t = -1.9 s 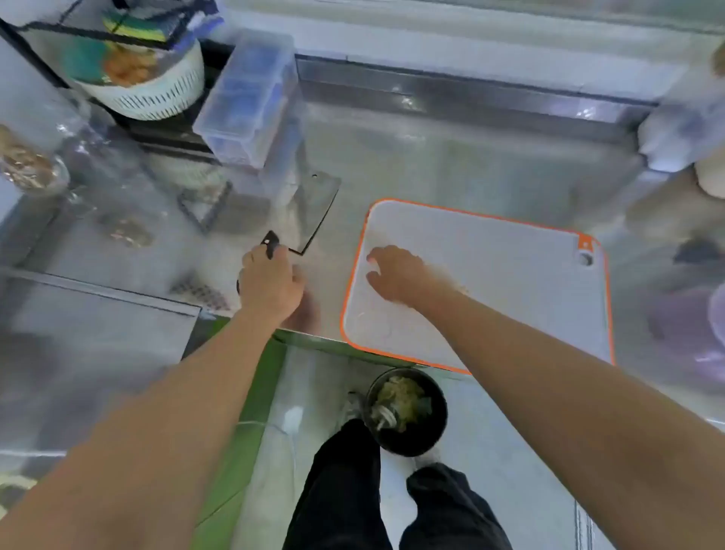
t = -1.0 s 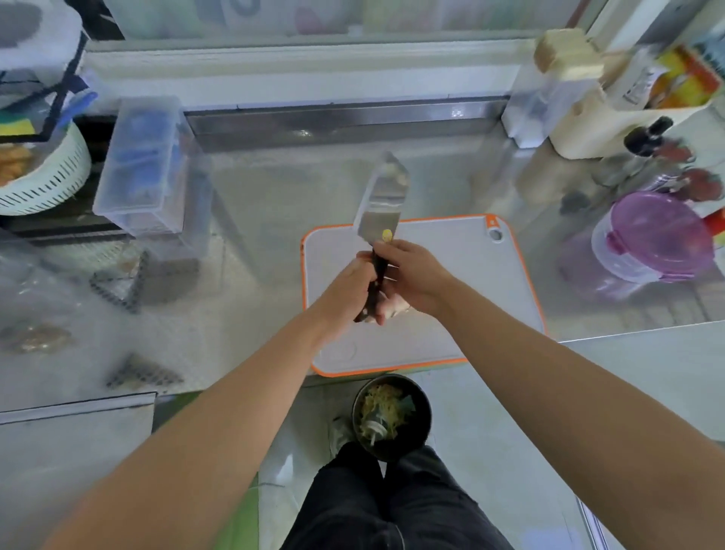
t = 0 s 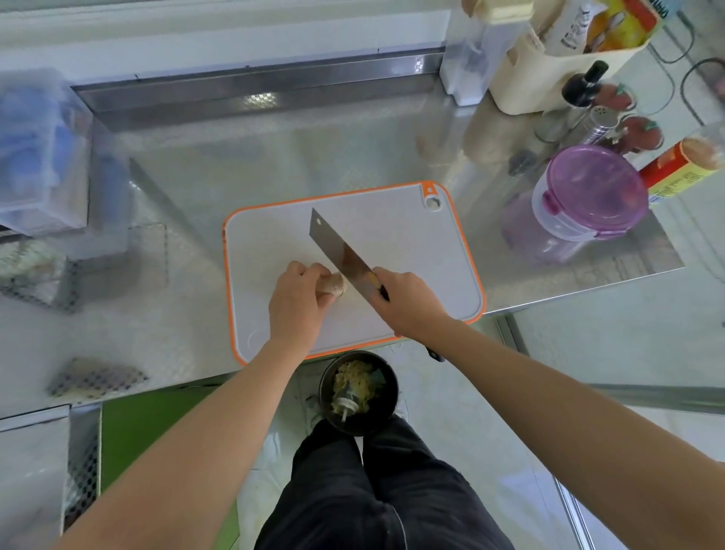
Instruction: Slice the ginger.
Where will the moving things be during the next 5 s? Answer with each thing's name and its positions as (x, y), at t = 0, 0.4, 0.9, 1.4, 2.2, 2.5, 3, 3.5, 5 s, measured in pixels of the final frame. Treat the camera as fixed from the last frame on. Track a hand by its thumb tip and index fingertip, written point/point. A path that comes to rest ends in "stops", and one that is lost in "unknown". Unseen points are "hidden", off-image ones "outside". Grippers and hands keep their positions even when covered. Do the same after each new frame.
black-handled cleaver: (352, 263) (353, 266) (342, 262) (343, 258) (337, 267) (334, 273) (333, 271) (327, 263) (337, 249)
left hand: (330, 292)/(325, 277) (331, 290)/(326, 277) (332, 291)/(328, 276) (331, 300)/(302, 271) (335, 291)/(298, 281) (336, 291)/(299, 280) (338, 287)/(301, 278) (335, 293)/(306, 269) (332, 304)/(331, 274)
right hand: (376, 287)/(386, 293) (373, 289)/(385, 298) (363, 300)/(368, 304) (361, 283)/(373, 291) (374, 292)/(378, 294) (372, 293)/(375, 294) (373, 287)/(369, 281) (359, 286)/(361, 287) (358, 273)/(368, 280)

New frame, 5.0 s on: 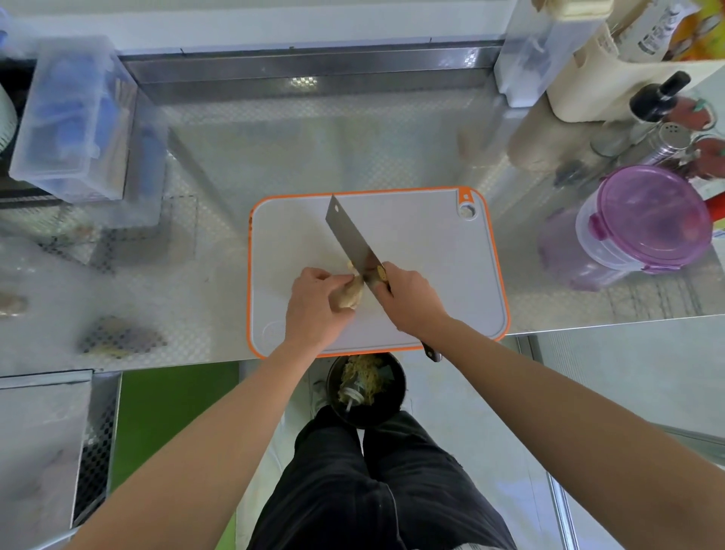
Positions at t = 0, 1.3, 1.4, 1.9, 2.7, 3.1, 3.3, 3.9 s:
black-handled cleaver: (361, 252) (355, 298) (354, 299) (343, 295) (346, 292) (335, 287) (344, 277) (357, 291)
piece of ginger root: (347, 294) (335, 309) (335, 308) (335, 308) (336, 308) (335, 307) (335, 308) (327, 304)
left hand: (350, 306)/(352, 275) (342, 307)/(319, 299) (341, 308)/(320, 300) (342, 305)/(321, 295) (342, 309)/(324, 295) (341, 311)/(323, 294) (339, 307)/(319, 299) (330, 303)/(306, 296)
right hand: (379, 278)/(388, 287) (398, 314)/(405, 320) (397, 317)/(405, 322) (385, 313)/(391, 315) (383, 308)/(392, 313) (375, 310)/(375, 311) (374, 299)/(380, 304) (393, 308)/(403, 316)

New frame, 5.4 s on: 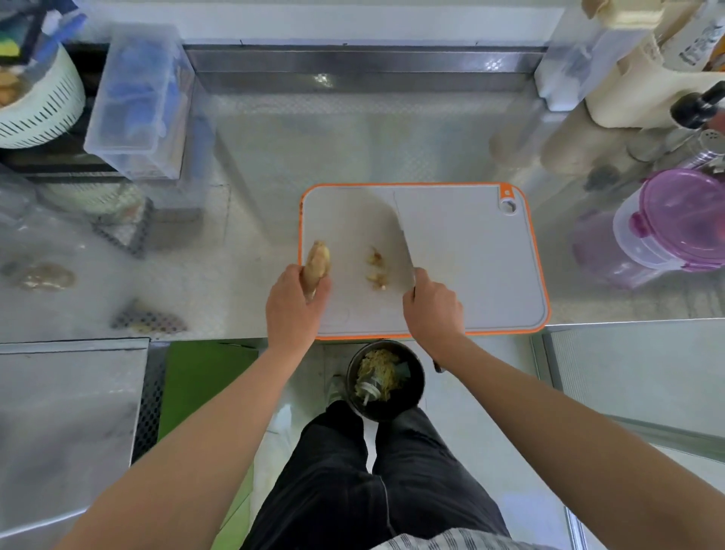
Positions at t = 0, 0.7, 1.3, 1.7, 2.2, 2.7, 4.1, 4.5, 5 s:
black-handled cleaver: (408, 255) (377, 261) (409, 271) (362, 269) (460, 261) (458, 269) (464, 248) (459, 248) (448, 238)
piece of ginger root: (315, 266) (280, 262) (292, 263) (298, 263) (411, 279) (424, 269) (437, 265) stops
small pile of ginger trimmings: (377, 269) (342, 275) (328, 277) stops
left hand: (326, 276)/(313, 281) (293, 262)/(291, 276) (301, 264)/(296, 279) (309, 268)/(299, 278) (404, 288)/(402, 263) (441, 266)/(409, 271) (431, 274)/(435, 264) stops
right hand: (418, 286)/(418, 277) (384, 298)/(387, 290) (413, 313)/(415, 305) (375, 310)/(377, 310) (474, 295)/(475, 308) (473, 294)/(482, 312) (490, 278)/(480, 263) (488, 281)/(479, 266) (466, 271)/(467, 263)

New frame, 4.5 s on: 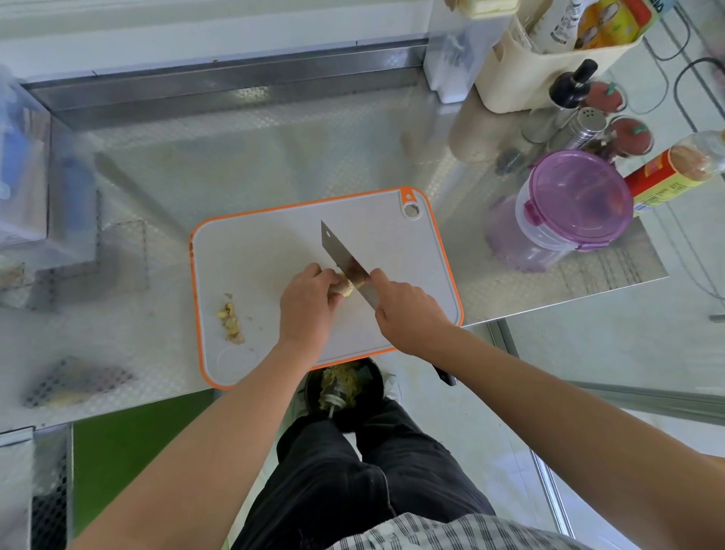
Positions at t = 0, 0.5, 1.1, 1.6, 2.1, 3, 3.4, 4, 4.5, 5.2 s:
black-handled cleaver: (355, 270) (346, 258) (356, 268) (341, 257) (351, 264) (347, 255) (352, 267) (348, 251) (355, 271) (346, 267)
right hand: (388, 299)/(377, 285) (369, 290)/(371, 281) (385, 294)/(380, 287) (365, 289)/(366, 281) (383, 294)/(381, 288) (374, 283)/(375, 279) (385, 296)/(383, 290) (368, 281)/(372, 277) (388, 299)/(386, 293) (380, 295)/(374, 287)

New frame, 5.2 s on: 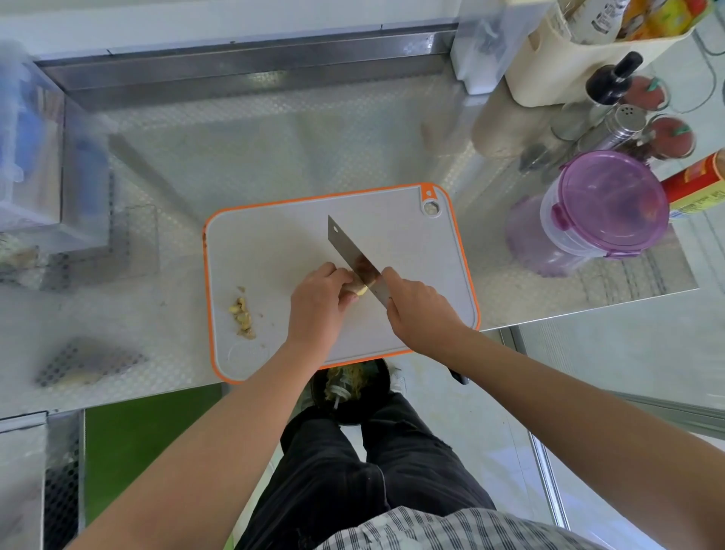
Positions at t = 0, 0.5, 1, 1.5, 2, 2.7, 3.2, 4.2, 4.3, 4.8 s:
black-handled cleaver: (362, 266) (358, 246) (361, 260) (351, 252) (363, 260) (360, 260) (354, 239) (351, 256) (348, 258) (355, 248)
right hand: (396, 297)/(390, 289) (379, 278)/(382, 271) (393, 291)/(390, 286) (374, 285)/(375, 277) (393, 289)/(391, 283) (391, 290)/(388, 283) (377, 274)/(381, 269) (385, 289)/(378, 279) (378, 291)/(373, 276) (383, 281)/(386, 277)

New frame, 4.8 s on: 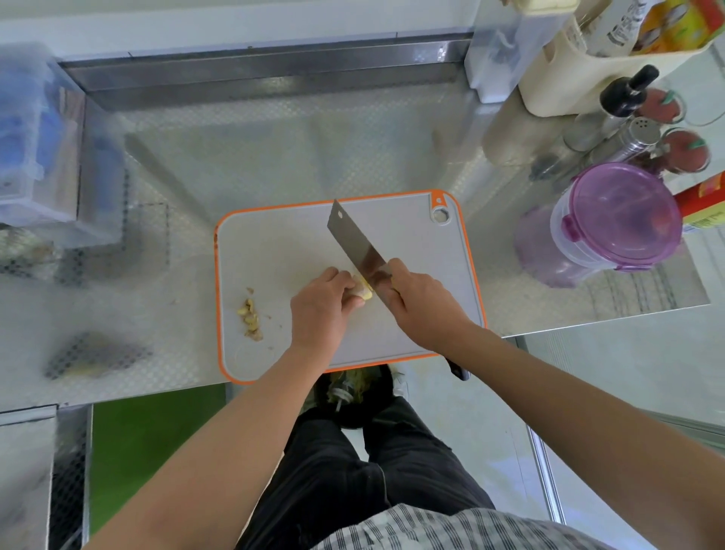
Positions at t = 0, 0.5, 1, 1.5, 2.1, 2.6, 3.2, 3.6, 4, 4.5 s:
black-handled cleaver: (364, 254) (368, 268) (368, 272) (355, 258) (366, 266) (360, 269) (358, 248) (361, 264) (366, 275) (361, 264)
right hand: (391, 287)/(394, 283) (398, 299)/(393, 289) (401, 303)/(395, 294) (382, 293)/(382, 286) (393, 295)/(395, 291) (397, 302)/(387, 283) (376, 278)/(381, 275) (394, 296)/(393, 291) (397, 307)/(389, 288) (383, 293)/(388, 290)

